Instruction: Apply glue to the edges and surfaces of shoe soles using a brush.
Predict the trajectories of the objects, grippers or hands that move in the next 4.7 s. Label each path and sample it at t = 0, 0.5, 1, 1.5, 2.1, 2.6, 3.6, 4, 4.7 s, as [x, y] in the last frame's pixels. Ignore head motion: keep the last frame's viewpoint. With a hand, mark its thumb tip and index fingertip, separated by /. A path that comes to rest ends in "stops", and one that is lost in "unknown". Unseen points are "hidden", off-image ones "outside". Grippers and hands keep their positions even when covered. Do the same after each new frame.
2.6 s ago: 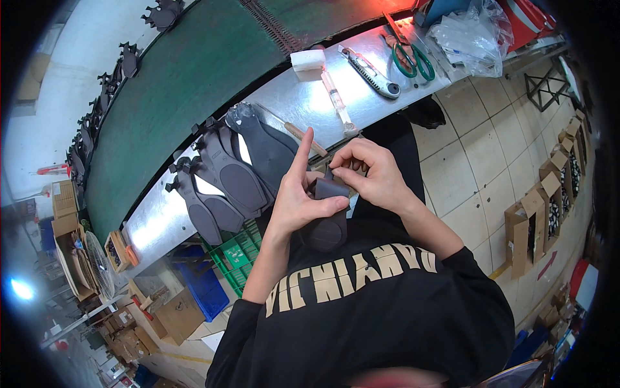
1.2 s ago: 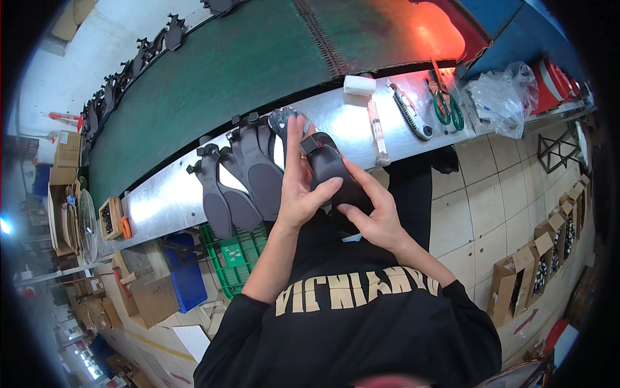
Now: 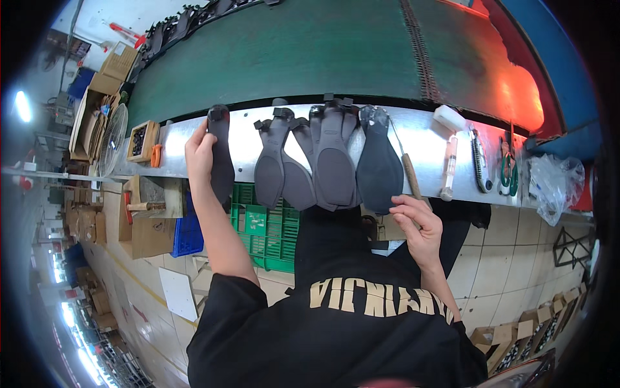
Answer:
black high-heel shoe sole: [271, 160] [271, 160] [262, 150] [383, 192] [383, 227] [386, 233] [386, 231] [393, 235] [390, 236]
left hand: [217, 136]/[215, 118] [275, 159]/[257, 147] [265, 153]/[250, 140] [373, 198]/[368, 175] [391, 212]/[395, 168] [395, 218]/[401, 182] [393, 219]/[404, 181] [399, 223]/[406, 185] [397, 224]/[404, 193]
right hand: [400, 216]/[397, 211] [392, 219]/[392, 208] [405, 209]/[400, 193] [383, 223]/[385, 201] [390, 244]/[389, 226] [425, 210]/[422, 197] [422, 205]/[421, 192] [421, 202]/[425, 193] [428, 203]/[429, 197]

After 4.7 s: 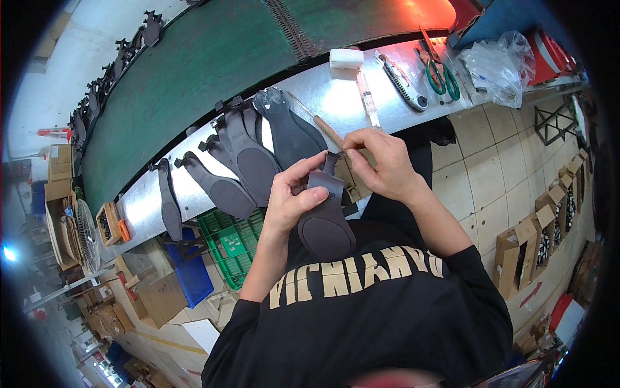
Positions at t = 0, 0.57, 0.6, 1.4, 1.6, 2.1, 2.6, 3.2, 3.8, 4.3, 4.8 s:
black high-heel shoe sole: [325, 207] [329, 203] [329, 204] [329, 206] [326, 202] [320, 200] [322, 197] [311, 203] stops
clear plastic syringe: [368, 103] [368, 103] [368, 103] [368, 103] [368, 103] [368, 103] [368, 103] [368, 103] [369, 101] [372, 149] [372, 111]
white foam block: [346, 59] [346, 59] [346, 59] [346, 59] [346, 59] [346, 59] [346, 59] [346, 59] [346, 59] [327, 116] [339, 72]
left hand: [324, 192]/[326, 156] [331, 195]/[326, 145] [331, 195]/[326, 146] [331, 202]/[329, 147] [326, 199]/[324, 143] [316, 193]/[316, 142] [318, 180]/[320, 144] [300, 152]/[309, 149] [293, 153]/[305, 150] [288, 155]/[303, 149] [292, 157]/[301, 143]
right hand: [353, 154]/[350, 148] [345, 157]/[346, 149] [345, 158]/[346, 150] [348, 162]/[350, 155] [348, 157]/[351, 152] [345, 157]/[333, 139] [345, 167]/[332, 142] [366, 135]/[365, 104] [374, 121]/[373, 90] [386, 168]/[376, 141] [379, 127]/[375, 100]

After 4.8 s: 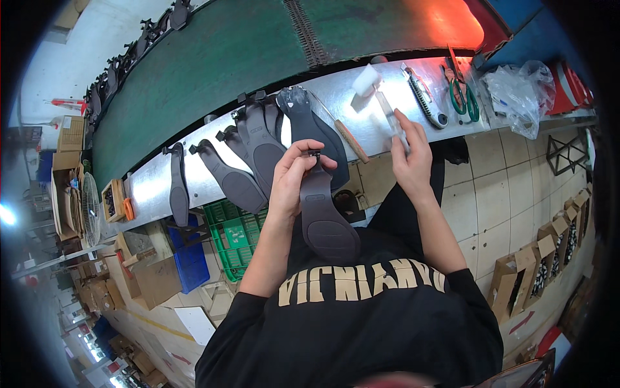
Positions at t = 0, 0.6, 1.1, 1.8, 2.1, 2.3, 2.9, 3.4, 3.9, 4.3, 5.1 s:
black high-heel shoe sole: [321, 208] [317, 210] [302, 215] [290, 220] [297, 215] [305, 220] [291, 219] [319, 210] [332, 214] [341, 221] [345, 221]
silver and black utility knife: [425, 98] [425, 98] [425, 98] [425, 98] [425, 98] [425, 98] [425, 98] [424, 89] [394, 184] [391, 190] [386, 192]
left hand: [310, 159]/[320, 146] [309, 159]/[317, 147] [295, 157]/[308, 150] [280, 168]/[304, 153] [286, 168]/[309, 150] [298, 171]/[312, 150] [280, 169]/[302, 154] [313, 164]/[333, 149] [345, 169]/[365, 161] [358, 178]/[376, 169] [357, 178]/[373, 165]
right hand: [398, 139]/[398, 113] [386, 132]/[396, 99] [432, 108]/[434, 89] [469, 87]/[467, 85] [393, 106]/[387, 99] [342, 130]/[336, 122] [389, 137]/[384, 128] [422, 89]/[428, 70] [392, 193]/[375, 160] [393, 204]/[373, 166] [384, 206]/[370, 167]

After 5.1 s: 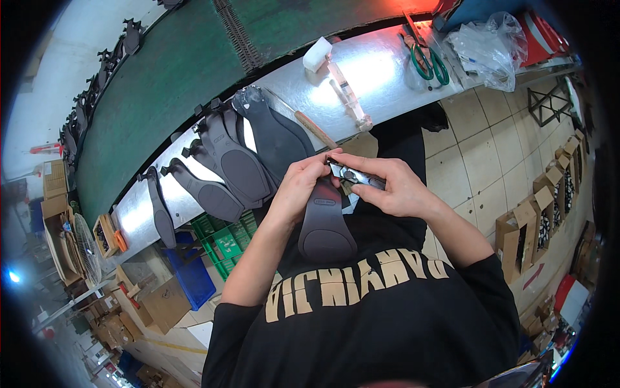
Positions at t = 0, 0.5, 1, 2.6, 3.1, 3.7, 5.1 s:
black high-heel shoe sole: [324, 213] [321, 215] [322, 217] [310, 213] [291, 214] [289, 201] [309, 201]
clear plastic syringe: [348, 95] [348, 95] [348, 95] [348, 95] [348, 95] [344, 87] [332, 104]
white foam block: [317, 54] [317, 54] [317, 54] [317, 54] [317, 54] [316, 56] [336, 51]
silver and black utility knife: [358, 177] [359, 179] [358, 178] [380, 124] [367, 55] [379, 75] [379, 75]
left hand: [326, 167]/[342, 150] [325, 169]/[341, 154] [325, 169]/[341, 153] [311, 165]/[331, 155] [278, 164]/[304, 151] [265, 156]/[283, 132] [290, 156]/[295, 126]
right hand: [360, 190]/[336, 154] [361, 192]/[336, 157] [359, 191]/[335, 159] [369, 134]/[357, 101] [362, 61]/[363, 34] [344, 104]/[345, 75] [313, 153]/[299, 146]

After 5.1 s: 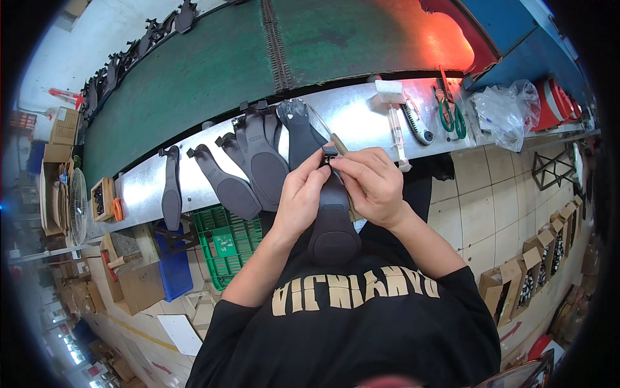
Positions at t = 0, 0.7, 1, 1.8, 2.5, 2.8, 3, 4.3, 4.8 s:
black high-heel shoe sole: [333, 213] [334, 217] [336, 217] [346, 221] [345, 216] [345, 216] [347, 218] [326, 210] [320, 216]
left hand: [326, 170]/[333, 146] [321, 169]/[331, 151] [324, 170]/[331, 149] [336, 167]/[337, 141] [335, 162]/[337, 137] [333, 163]/[334, 135] [336, 165]/[337, 135] [317, 155]/[323, 126] [314, 162]/[321, 133]
right hand: [346, 172]/[339, 162] [343, 178]/[341, 167] [343, 172]/[344, 167] [350, 167]/[354, 162] [345, 157]/[340, 132] [341, 157]/[335, 145] [342, 158]/[334, 147] [318, 154]/[310, 140] [318, 160]/[312, 142]

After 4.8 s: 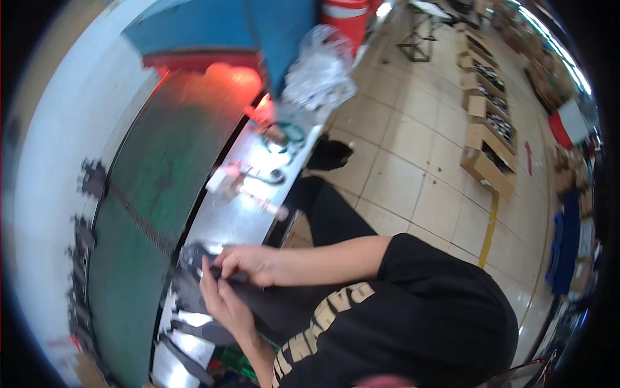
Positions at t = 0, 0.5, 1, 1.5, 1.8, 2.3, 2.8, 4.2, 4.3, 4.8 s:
black high-heel shoe sole: [260, 304] [265, 294] [263, 297] [261, 300] [260, 300] [238, 318] [240, 313] [256, 320] [255, 320] [259, 315]
clear plastic syringe: [262, 203] [262, 203] [262, 203] [262, 203] [262, 203] [257, 220] [252, 240] [277, 253] [276, 249] [261, 264]
white foam block: [222, 179] [222, 179] [222, 179] [222, 179] [222, 179] [222, 179] [222, 245] [227, 269] [226, 269] [230, 264]
left hand: [220, 279]/[207, 258] [228, 275]/[221, 256] [227, 274]/[224, 255] [230, 272]/[231, 255] [232, 270]/[233, 254] [201, 290]/[210, 273] [202, 286]/[207, 269] [224, 289]/[230, 272] [222, 291]/[230, 271] [226, 283]/[237, 267]
right hand: [224, 273]/[213, 263] [237, 263]/[230, 259] [236, 265]/[233, 261] [237, 267]/[238, 261] [234, 264]/[237, 256] [254, 208]/[246, 183] [263, 247]/[243, 235] [296, 248]/[273, 246] [295, 246]/[273, 243] [275, 255]/[259, 255]

